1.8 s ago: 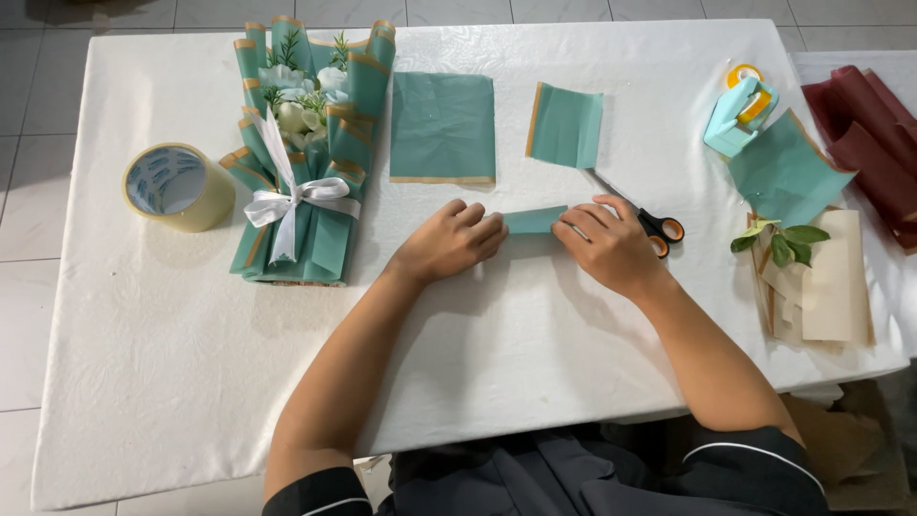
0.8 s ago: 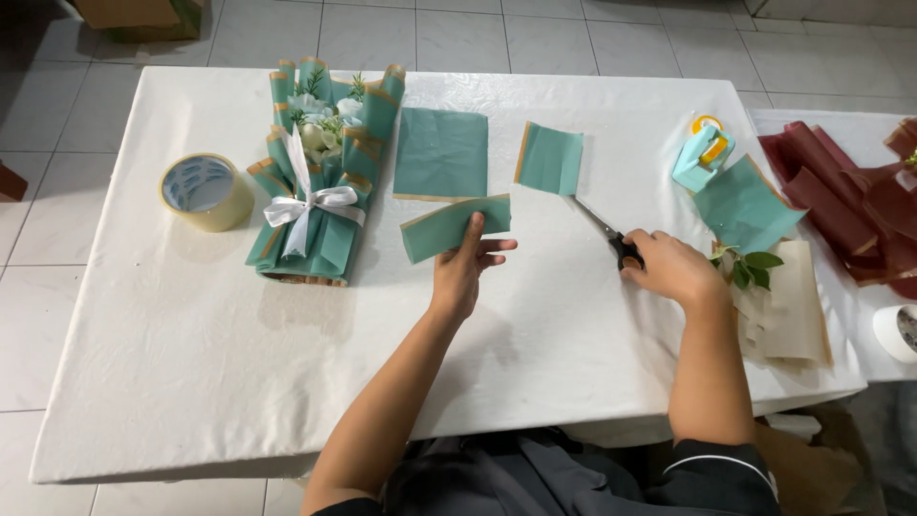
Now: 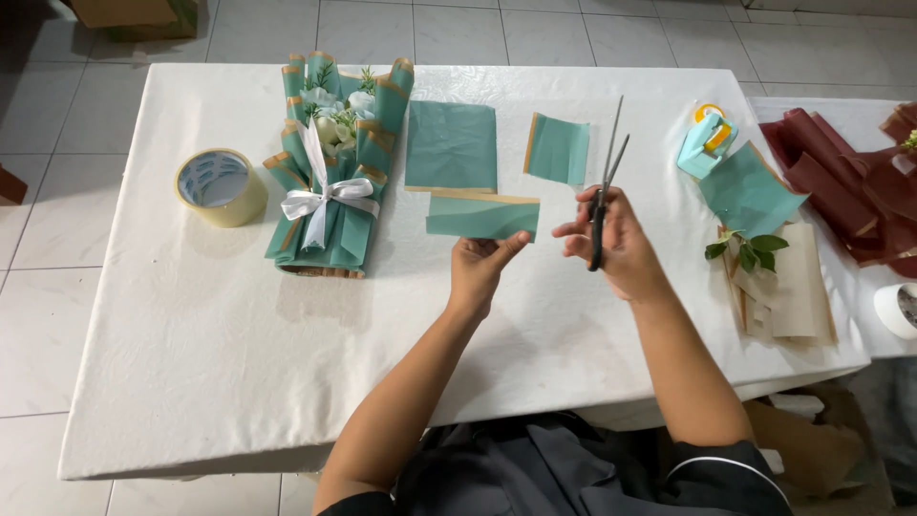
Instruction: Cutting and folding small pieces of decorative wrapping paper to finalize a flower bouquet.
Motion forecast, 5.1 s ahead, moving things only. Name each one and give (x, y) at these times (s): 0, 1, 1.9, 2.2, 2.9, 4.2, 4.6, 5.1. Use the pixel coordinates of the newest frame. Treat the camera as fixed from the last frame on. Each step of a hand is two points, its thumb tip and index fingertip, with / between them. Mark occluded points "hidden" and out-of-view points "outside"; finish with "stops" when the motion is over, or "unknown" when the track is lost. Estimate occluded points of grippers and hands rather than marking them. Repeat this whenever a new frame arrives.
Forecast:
small folded teal paper strip with gold edge: (483, 216) (490, 215) (509, 223) (505, 221) (499, 232) (453, 222) (449, 224) (453, 218)
black and orange scissors: (602, 196) (609, 205) (609, 215) (609, 219) (603, 219) (513, 254) stops
left hand: (532, 235)/(512, 235) (465, 207)/(489, 180) (462, 213)/(487, 182) (511, 236)/(510, 217) (536, 244)/(529, 240) (503, 221)/(489, 206) (495, 217)/(468, 188) (506, 215)/(486, 198)
right hand: (568, 241)/(581, 196) (559, 228)/(586, 204) (551, 233)/(579, 211) (548, 236)/(578, 214) (542, 238)/(569, 214) (495, 294)/(497, 277) stops

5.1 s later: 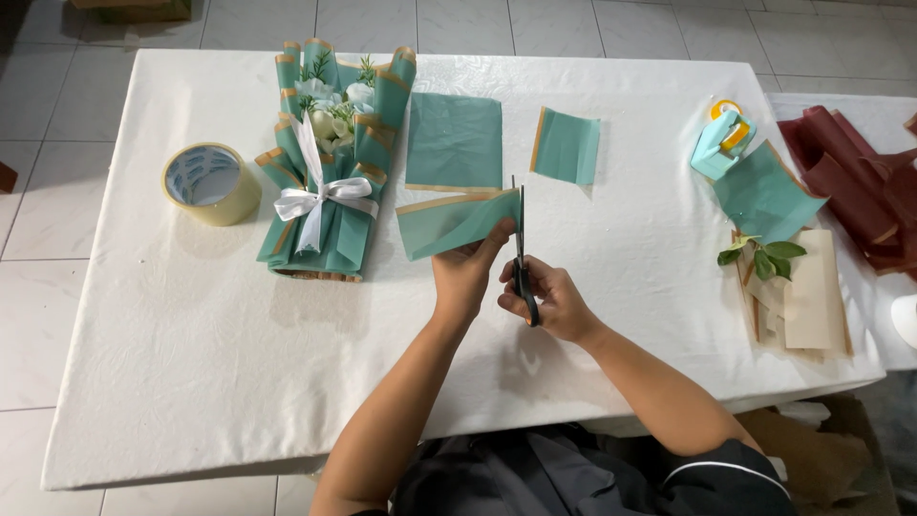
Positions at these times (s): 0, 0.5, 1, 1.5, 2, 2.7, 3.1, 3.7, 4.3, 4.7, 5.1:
small folded teal paper strip with gold edge: (457, 224) (456, 226) (494, 240) (493, 245) (501, 240) (500, 246) (506, 246) (495, 238) (491, 238) (494, 236) (474, 229)
black and orange scissors: (520, 258) (522, 258) (605, 232) (601, 231) (599, 228) (610, 226) (616, 224) (603, 228) (598, 230) (599, 227) (556, 236)
left hand: (513, 222)/(492, 203) (508, 227)/(494, 212) (538, 247)/(518, 220) (515, 234)/(534, 210) (469, 223)/(501, 202) (540, 248)/(536, 223) (561, 261)/(544, 235) (554, 247)/(537, 229) (541, 244)/(525, 227) (546, 247)/(525, 227) (528, 238)/(509, 220)
right hand: (498, 301)/(504, 283) (498, 298)/(504, 277) (548, 248)/(567, 233) (544, 254)/(562, 238) (548, 247)/(567, 231) (548, 247)/(569, 231) (556, 244)/(577, 230) (546, 252)/(563, 232) (543, 252)/(560, 230) (544, 250)/(562, 229) (521, 276)/(529, 254)

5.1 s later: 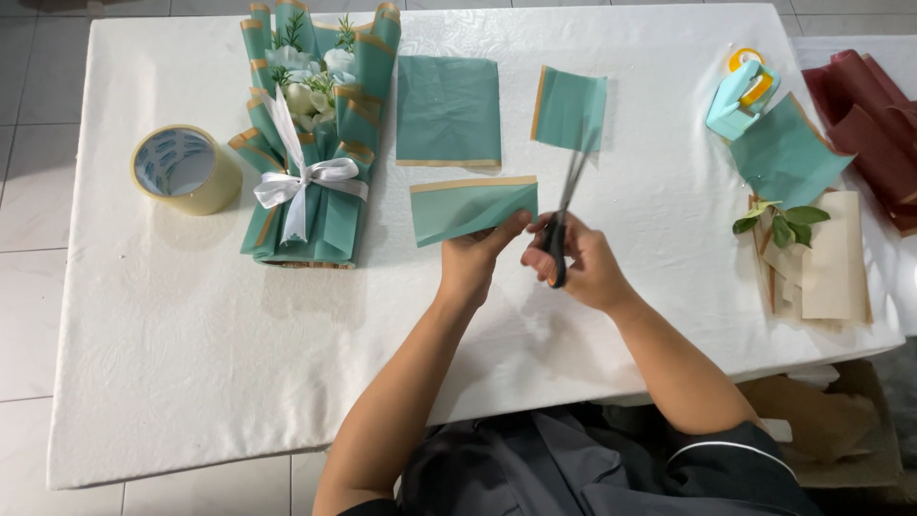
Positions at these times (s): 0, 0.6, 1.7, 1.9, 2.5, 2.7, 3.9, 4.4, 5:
small folded teal paper strip with gold edge: (473, 208) (455, 202) (449, 206) (450, 206) (449, 210) (448, 211) (451, 213) stops
black and orange scissors: (562, 212) (523, 242) (523, 237) stops
left hand: (531, 216)/(510, 196) (515, 205)/(495, 180) (511, 195)/(494, 194) (512, 196)/(496, 198) (508, 199)/(491, 199) (508, 200)/(492, 198) (512, 202)/(497, 208) stops
right hand: (525, 257)/(533, 232) (501, 289)/(508, 267) (505, 283)/(513, 269) (506, 284)/(514, 269) (507, 285)/(516, 270) (507, 286)/(516, 270) (507, 283)/(517, 270) stops

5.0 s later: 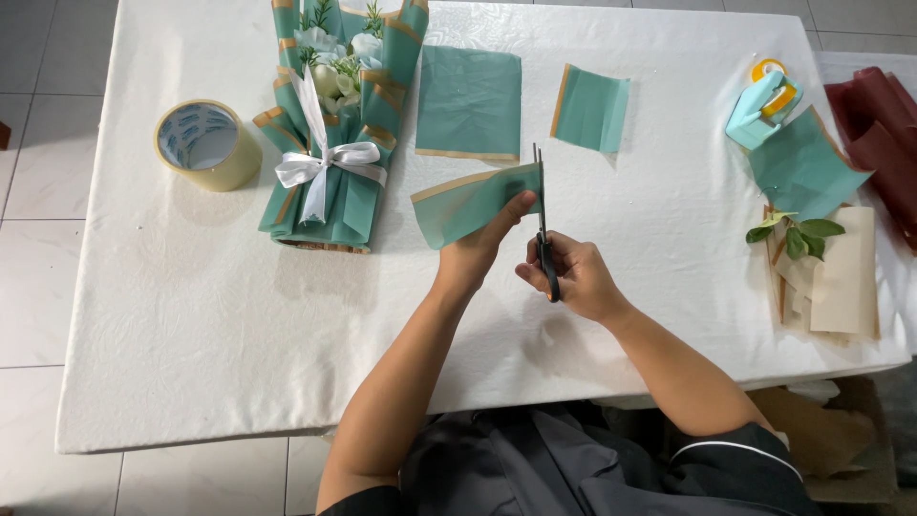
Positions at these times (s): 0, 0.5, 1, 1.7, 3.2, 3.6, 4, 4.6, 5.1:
small folded teal paper strip with gold edge: (474, 202) (481, 204) (485, 205) (492, 206) (537, 228) (542, 228) (535, 212) (543, 219) (546, 221)
black and orange scissors: (543, 228) (548, 225) (551, 223) (554, 220) (617, 203) (621, 200) (649, 189) (630, 191) (629, 209)
left hand: (538, 193)/(519, 202) (541, 200)/(522, 208) (546, 200)/(528, 206) (553, 206)/(536, 213) (534, 224)/(533, 235) (523, 203)/(525, 228) (500, 183)/(521, 180) (496, 210)/(522, 172) (489, 173)/(522, 183)
right hand: (521, 270)/(532, 265) (523, 271)/(534, 262) (522, 268)/(532, 262) (526, 262)/(536, 258) (558, 239)/(575, 220) (563, 234)/(580, 217) (588, 213)/(605, 194) (574, 219)/(594, 194) (578, 216)/(602, 200)

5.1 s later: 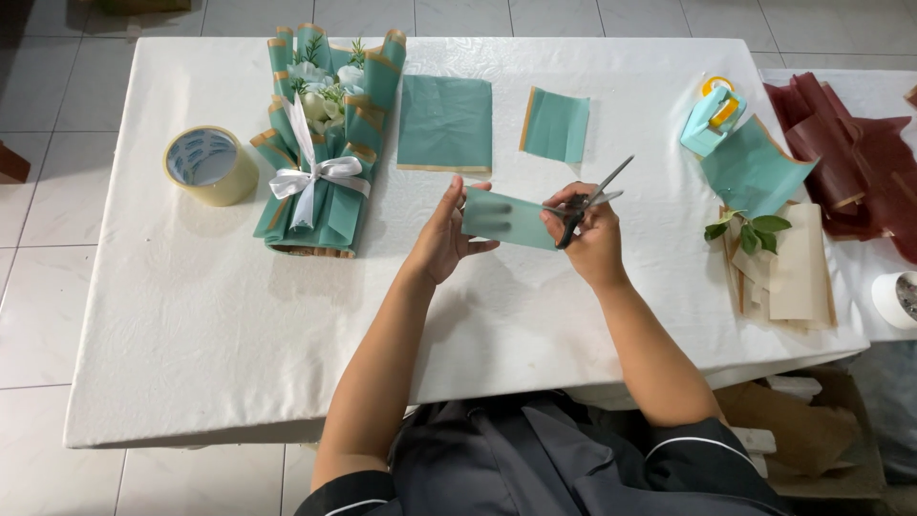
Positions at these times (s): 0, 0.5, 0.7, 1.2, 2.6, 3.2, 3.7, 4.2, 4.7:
small folded teal paper strip with gold edge: (512, 219) (494, 237) (504, 252) (502, 212) (441, 181) (474, 194) (495, 198) (496, 198) (525, 211)
black and orange scissors: (585, 205) (601, 195) (582, 195) (605, 198) (509, 234) (578, 204) (597, 182) (581, 199) (578, 192)
left hand: (455, 176)/(490, 187) (496, 225)/(476, 179) (510, 244)/(507, 197) (548, 230)/(541, 217) (490, 197)/(478, 203) (525, 214)/(517, 205) (499, 190)/(491, 189) (497, 188)/(489, 192) (501, 209)/(497, 201)
right hand: (541, 214)/(560, 198) (544, 224)/(561, 195) (537, 225)/(550, 202) (551, 209)/(571, 201) (487, 276)/(491, 257) (526, 223)/(542, 203) (552, 205)/(573, 197) (595, 207)/(603, 182) (562, 202)/(565, 198)

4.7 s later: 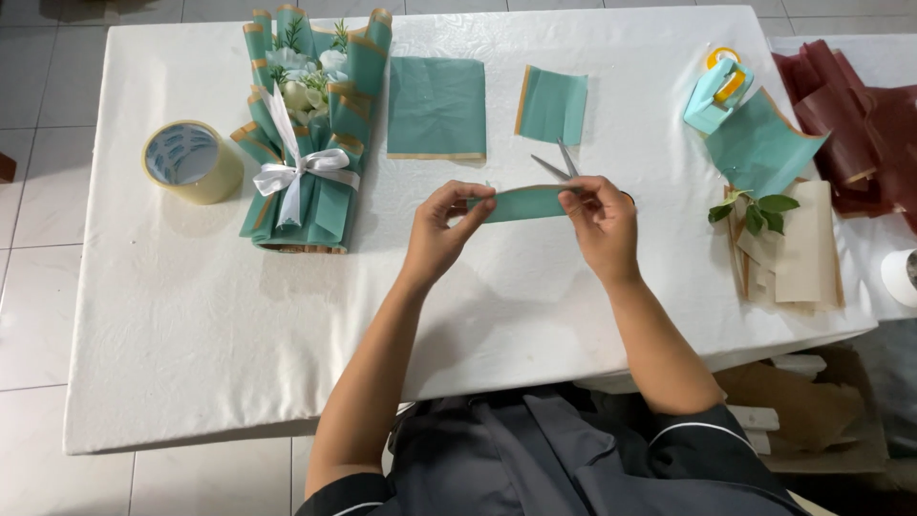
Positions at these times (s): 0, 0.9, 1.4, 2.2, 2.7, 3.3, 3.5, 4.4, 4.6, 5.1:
small folded teal paper strip with gold edge: (523, 204) (490, 257) (496, 246) stops
left hand: (497, 203)/(493, 194) (486, 277)/(478, 253) (492, 295)/(481, 253) (473, 263)/(478, 250) (472, 279)/(485, 261) (471, 281)/(484, 261) (472, 279)/(485, 261) (473, 280)/(486, 261) (473, 280)/(486, 261) (475, 284)/(482, 269)
right hand: (562, 192)/(565, 188) (520, 245)/(506, 212) (527, 257)/(519, 258) (519, 235)/(520, 229) (521, 238)/(522, 225) (530, 229)/(529, 211) (530, 229)/(529, 211) (529, 229)/(531, 212) (529, 229)/(531, 213) (528, 222)/(523, 216)

